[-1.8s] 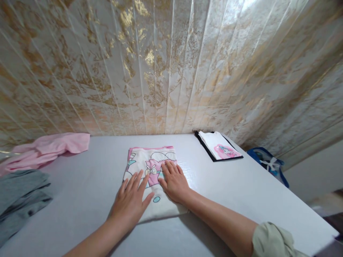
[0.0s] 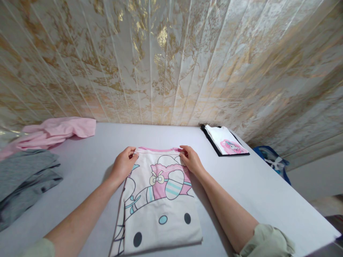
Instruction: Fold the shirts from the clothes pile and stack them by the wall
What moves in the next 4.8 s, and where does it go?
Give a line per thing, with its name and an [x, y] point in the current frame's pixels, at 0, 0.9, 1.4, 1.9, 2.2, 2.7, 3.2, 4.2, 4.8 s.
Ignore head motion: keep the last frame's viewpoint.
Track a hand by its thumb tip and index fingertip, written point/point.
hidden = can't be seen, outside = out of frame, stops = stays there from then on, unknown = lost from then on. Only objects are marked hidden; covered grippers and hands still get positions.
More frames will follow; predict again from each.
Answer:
white and pink cartoon-print shirt: [160, 196] [157, 197] [153, 201] [157, 200] [155, 201] [157, 199] [157, 199] [157, 199] [159, 196]
left hand: [139, 154]/[138, 151] [133, 162]/[134, 156] [129, 188]/[129, 179] [126, 247]/[122, 238] [112, 239]/[116, 226] [138, 155]/[136, 149] [145, 152]/[140, 154] [153, 155]/[149, 157] [162, 151]/[159, 150]
right hand: [182, 154]/[179, 147] [147, 151]/[141, 145] [136, 152]/[135, 153] [135, 151]/[134, 151] [143, 145]/[141, 142] [185, 157]/[184, 154] [178, 156]/[182, 157] [165, 157]/[166, 157] [171, 148]/[169, 144]

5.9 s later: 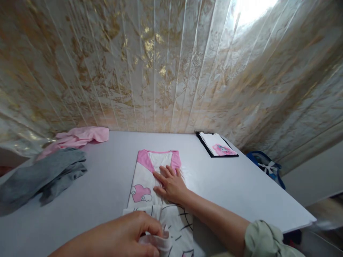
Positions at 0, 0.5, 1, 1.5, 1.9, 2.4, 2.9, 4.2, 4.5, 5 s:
white and pink cartoon-print shirt: [158, 200] [157, 173] [156, 176] [157, 189] [158, 190] [157, 191] [158, 195] [157, 170] stops
left hand: outside [159, 206]/[161, 212] [148, 234]/[158, 240] outside outside outside [150, 174]/[152, 169] [152, 182]/[155, 170] [150, 204]/[155, 194] [154, 216]/[156, 211]
right hand: [154, 188]/[153, 172] [157, 148]/[156, 143] [168, 195]/[159, 188] [202, 240]/[185, 238] [188, 256]/[178, 252] [174, 240]/[168, 241] [171, 180]/[168, 172] [163, 192]/[158, 177] [166, 208]/[159, 191] [164, 206]/[158, 203]

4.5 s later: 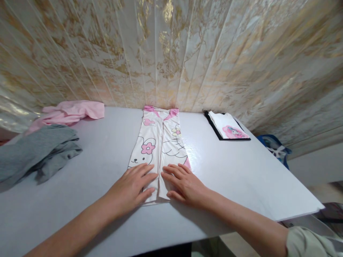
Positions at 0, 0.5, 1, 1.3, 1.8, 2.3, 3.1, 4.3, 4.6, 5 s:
left hand: [152, 188]/[157, 177] [155, 199]/[158, 195] [135, 179]/[139, 175] [148, 182]/[149, 186] [140, 159]/[142, 158] [145, 135]/[147, 131] [162, 136]/[163, 136] [171, 205]/[166, 206] [172, 203]/[165, 206] [171, 200]/[167, 204]
right hand: [168, 193]/[161, 174] [166, 192]/[160, 188] [166, 178]/[158, 176] [166, 188]/[170, 195] [151, 206]/[145, 180] [148, 210]/[140, 187] [151, 215]/[140, 189] [176, 127]/[172, 126] [169, 127]/[166, 129] [164, 130]/[164, 129]

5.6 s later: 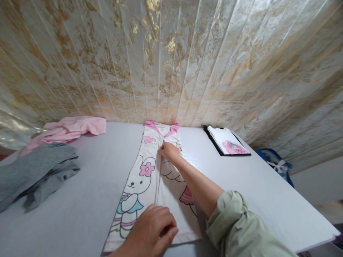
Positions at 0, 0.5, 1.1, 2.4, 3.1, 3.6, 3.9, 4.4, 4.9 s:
left hand: [175, 230]/[173, 236] [154, 203]/[153, 208] [152, 203]/[153, 209] [153, 201]/[159, 192] [158, 248]/[160, 234] [160, 251]/[160, 250] [159, 254]/[168, 236] [156, 256]/[162, 231] [137, 248]/[148, 243]
right hand: [161, 150]/[162, 151] [161, 150]/[163, 148] [163, 147]/[162, 147] [167, 186]/[160, 172] [173, 236]/[166, 236] [174, 246]/[164, 239] [184, 248]/[174, 239] [196, 241]/[192, 242] [198, 234]/[192, 238]

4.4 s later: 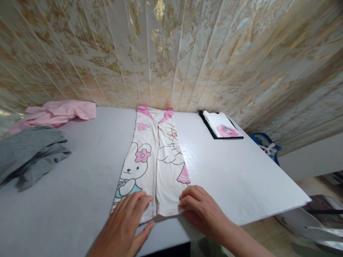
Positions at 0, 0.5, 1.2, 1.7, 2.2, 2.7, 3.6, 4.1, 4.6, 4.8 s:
white and pink cartoon-print shirt: [154, 158] [155, 158] [154, 157] [154, 154] [154, 154] [154, 148] [154, 144] stops
left hand: [148, 221]/[152, 202] [130, 217]/[140, 212] [137, 211]/[142, 195] [143, 194]/[141, 189] [137, 189]/[138, 187] [140, 169]/[139, 173] [133, 153]/[132, 145] [134, 155]/[135, 146] [133, 151]/[130, 137] [155, 170]/[154, 149]
right hand: [184, 209]/[180, 210] [186, 204]/[181, 207] [180, 191]/[175, 195] [177, 182]/[175, 185] [176, 185]/[173, 184] [176, 171]/[170, 172] [180, 152]/[181, 153] [181, 156]/[176, 144] [182, 150]/[179, 139] [165, 160]/[162, 146]

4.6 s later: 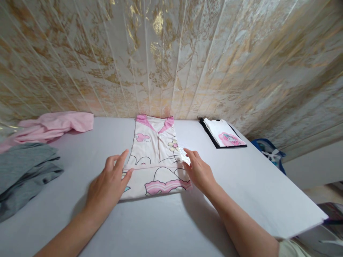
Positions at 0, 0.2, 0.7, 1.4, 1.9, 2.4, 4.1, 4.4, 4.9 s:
white and pink cartoon-print shirt: [155, 158] [155, 158] [155, 158] [155, 158] [154, 158] [153, 156] [155, 188] [157, 163] [157, 156]
left hand: [131, 168]/[129, 152] [155, 190]/[154, 165] [164, 206]/[161, 175] [157, 203]/[160, 177] [134, 196]/[146, 186] [134, 189]/[149, 179] unknown
right hand: [184, 163]/[181, 151] [166, 177]/[163, 160] [156, 191]/[158, 167] [164, 191]/[161, 169] [178, 187]/[170, 183] [181, 178]/[175, 175] [195, 196]/[197, 196] [175, 137]/[176, 139] [173, 132]/[176, 136]

